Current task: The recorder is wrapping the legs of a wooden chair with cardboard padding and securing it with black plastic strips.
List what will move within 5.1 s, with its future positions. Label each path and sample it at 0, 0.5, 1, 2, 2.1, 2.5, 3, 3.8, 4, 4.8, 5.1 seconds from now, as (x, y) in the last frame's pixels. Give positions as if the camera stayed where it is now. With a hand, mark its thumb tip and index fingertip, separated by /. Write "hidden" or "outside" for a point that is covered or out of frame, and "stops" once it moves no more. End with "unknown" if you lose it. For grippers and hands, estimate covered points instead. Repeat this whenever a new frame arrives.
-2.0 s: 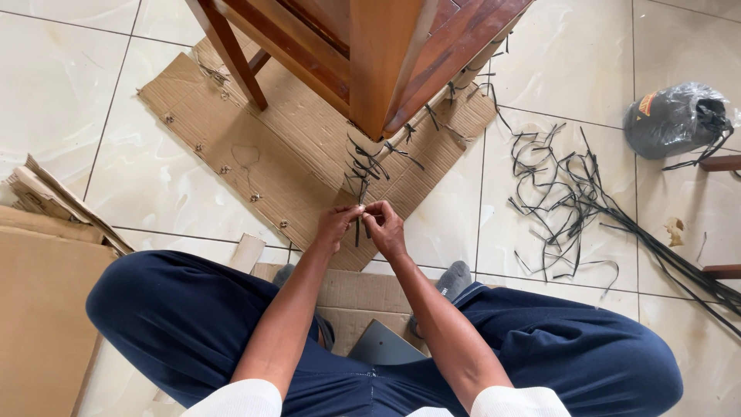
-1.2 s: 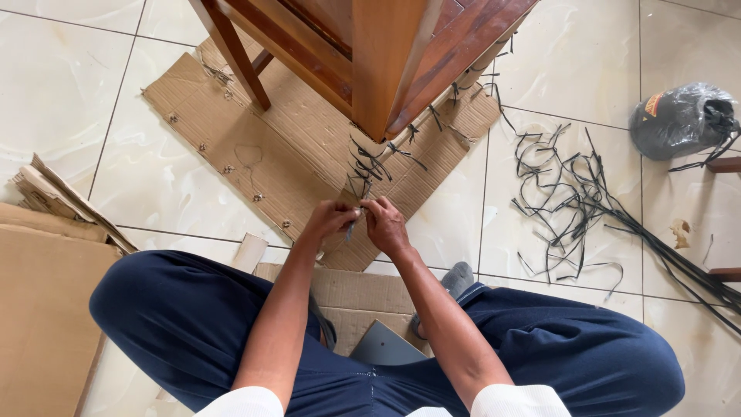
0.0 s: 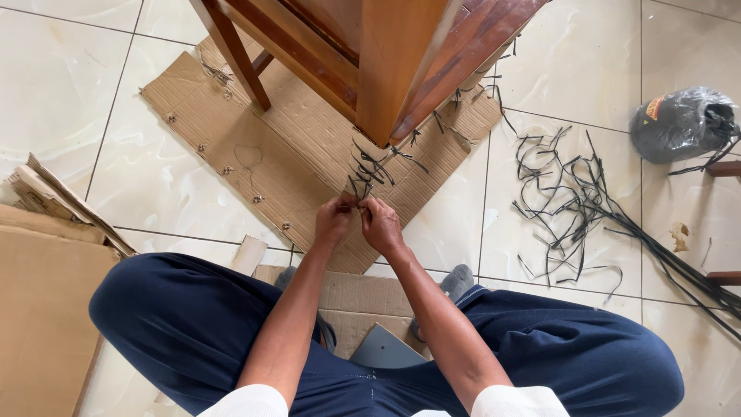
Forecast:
left hand: (353, 211)/(356, 201) (346, 206)/(343, 202) (336, 194)/(331, 194) (348, 207)/(353, 201) (353, 207)/(353, 201) (353, 189)/(352, 199) (357, 192)/(353, 191) (354, 190)/(351, 195) (351, 191)/(350, 195) (348, 184)/(350, 186) (346, 182)/(348, 184)
right hand: (363, 209)/(362, 204) (377, 200)/(375, 198) (386, 193)/(388, 193) (368, 210)/(360, 195) (365, 207)/(360, 195) (361, 201)/(362, 196) (361, 200)/(359, 200) (361, 199)/(358, 194) (361, 200)/(356, 195) (367, 203)/(368, 206) (368, 208)/(370, 211)

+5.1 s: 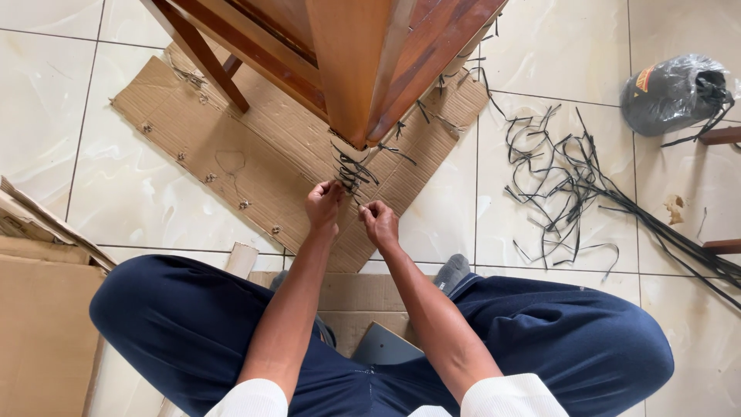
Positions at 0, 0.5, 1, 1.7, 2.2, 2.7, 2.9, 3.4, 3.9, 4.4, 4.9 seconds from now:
long wavy black plastic strip: hidden hidden hidden (563, 249) (553, 251) (506, 227) (503, 222) (497, 217) stops
kinked black plastic strip: hidden hidden hidden hidden hidden (470, 245) (470, 245) (473, 229) (445, 187) (426, 214) (398, 218)
left hand: (337, 181)/(339, 183) (348, 186)/(349, 184) (358, 207)/(358, 211) (403, 239)/(399, 239) (408, 243)/(403, 242) (408, 240)/(403, 230) (406, 237)/(407, 229) (409, 233)/(409, 227) (411, 214)/(412, 214) (405, 218)/(407, 214) (381, 227)/(381, 223)
right hand: (361, 207)/(363, 210) (364, 212)/(366, 216) (404, 222)/(403, 225) (507, 254)/(513, 252) (500, 262)/(509, 255) (416, 238)/(409, 231) (413, 236)/(404, 234) (455, 242)/(462, 234) (431, 220)/(430, 211) (398, 242)/(394, 241) (411, 191)/(401, 190)

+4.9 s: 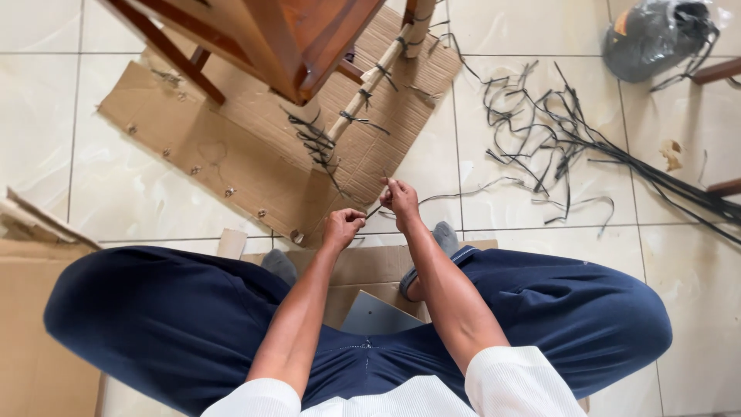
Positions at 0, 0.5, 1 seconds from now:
kinked black plastic strip: (376, 208) (381, 210) (393, 167)
left hand: (363, 220)/(363, 215) (360, 215)/(357, 212) (309, 175)/(309, 175)
right hand: (389, 180)/(380, 180) (392, 173)/(386, 180) (392, 163)/(390, 168)

